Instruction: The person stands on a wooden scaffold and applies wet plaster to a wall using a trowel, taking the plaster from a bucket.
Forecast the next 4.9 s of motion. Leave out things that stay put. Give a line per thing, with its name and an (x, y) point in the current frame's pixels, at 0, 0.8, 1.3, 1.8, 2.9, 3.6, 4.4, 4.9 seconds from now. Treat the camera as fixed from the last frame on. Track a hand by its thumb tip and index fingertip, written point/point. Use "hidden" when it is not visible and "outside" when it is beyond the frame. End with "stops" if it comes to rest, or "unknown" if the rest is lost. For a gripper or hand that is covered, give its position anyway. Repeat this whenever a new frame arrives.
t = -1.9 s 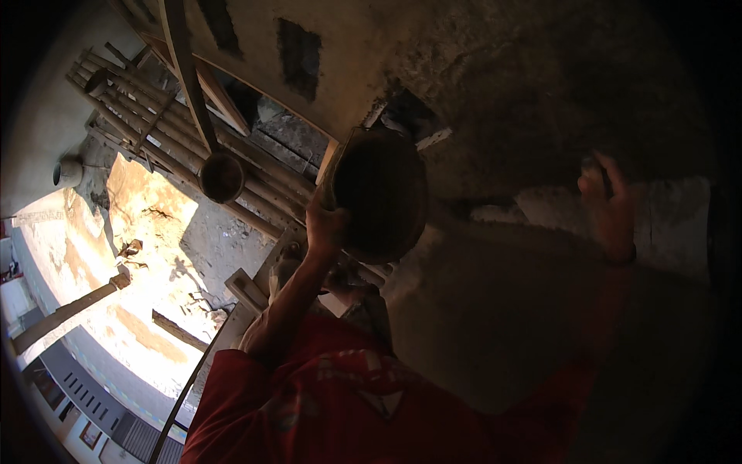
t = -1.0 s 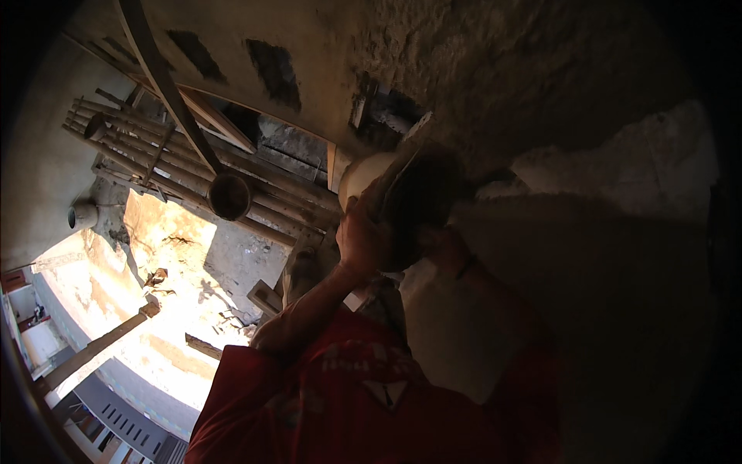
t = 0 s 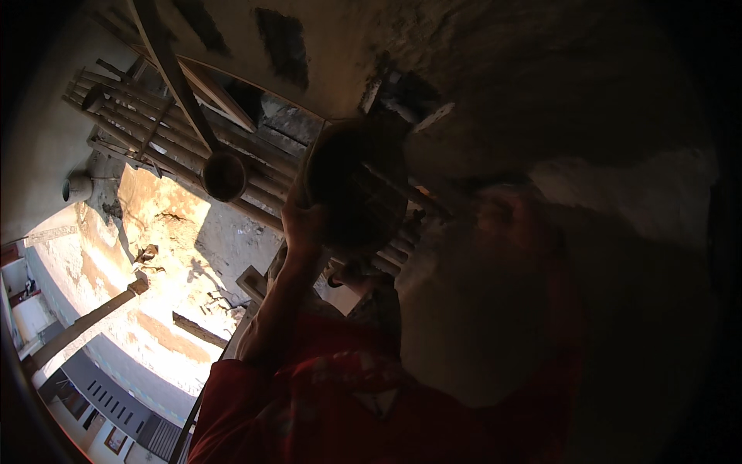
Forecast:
plaster bucket with wire handle: (354, 189) (419, 194) (428, 181) (398, 104) (359, 89) (419, 76) outside (270, 77)
metal trowel with wooden handle: (427, 202) (429, 201) (431, 200) (501, 114) (572, 74) (428, 144) hidden hidden
left hand: (321, 207)/(311, 174) (384, 208)/(377, 163) (374, 193)/(372, 137) (298, 134)/(296, 73) (251, 132)/(253, 53) (299, 96)/(292, 12) (130, 79)/(159, 4) (166, 153)/(168, 74)
right hand: (489, 218)/(488, 188) (477, 209)/(474, 196) (444, 236)/(442, 207) (580, 196)/(579, 131) (661, 139)/(643, 63) (456, 194)/(447, 146) unknown

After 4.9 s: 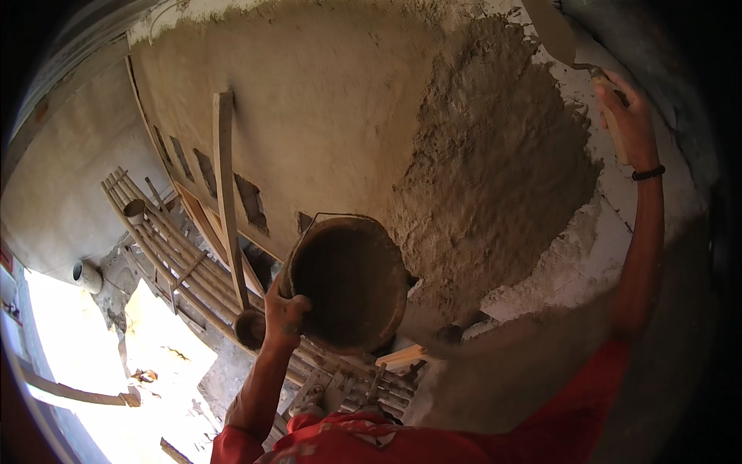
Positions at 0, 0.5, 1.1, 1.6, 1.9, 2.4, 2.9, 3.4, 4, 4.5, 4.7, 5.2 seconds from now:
plaster bucket with wire handle: (344, 283) (369, 290) (396, 280) (364, 260) (349, 262) (358, 272) (397, 290) (417, 296) (403, 297) (389, 313) (406, 314) (424, 316)
metal trowel with wooden handle: (574, 60) (436, 281) (404, 303) (436, 240) (493, 133) (498, 144) (438, 285) (418, 314) (457, 313) (569, 222) (498, 302) (444, 314)
left hand: (304, 302)/(301, 270) (333, 301)/(331, 274) (355, 286)/(353, 255) (321, 273)/(321, 244) (308, 275)/(306, 248) (320, 282)/(319, 258) (363, 294)/(357, 265) (383, 305)/(380, 273) (363, 301)/(366, 278) (358, 317)/(359, 295) (374, 318)/(377, 294) (399, 329)/(396, 298)
right hand: (592, 91)/(591, 78) (469, 286)/(462, 270) (419, 320)/(416, 298) (494, 259)/(490, 222) (547, 146)/(535, 126) (537, 172)/(536, 151) (451, 289)/(449, 284) (428, 332)/(428, 311) (499, 332)/(498, 305) (589, 248)/(593, 228) (529, 320)/(524, 301) (452, 332)/(451, 325)

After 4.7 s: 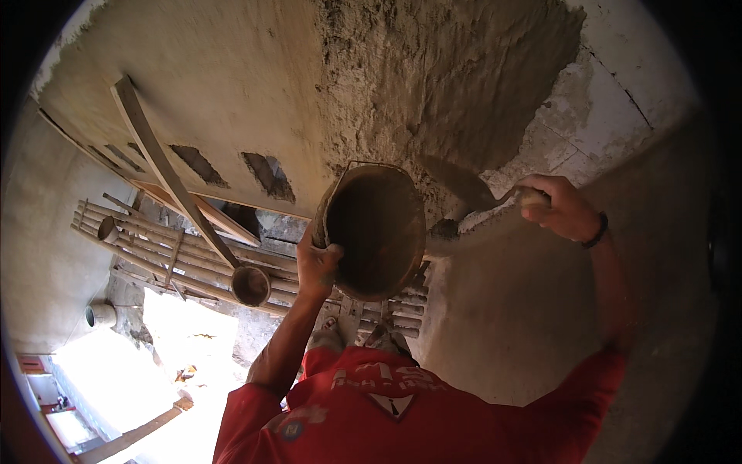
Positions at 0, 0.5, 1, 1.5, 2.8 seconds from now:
plaster bucket with wire handle: (372, 231) (394, 229) (394, 221) (359, 223) (338, 219)
metal trowel with wooden handle: (482, 194) (422, 217) (394, 236) (430, 208) (356, 251)
left hand: (336, 247)/(332, 217) (368, 252)/(353, 215) (356, 252)/(340, 217) (326, 250)/(315, 222) (318, 262)/(289, 233)
right hand: (528, 213)/(517, 189) (437, 237)/(433, 228) (425, 261)/(421, 236) (496, 225)/(485, 191) (344, 250)/(345, 241)

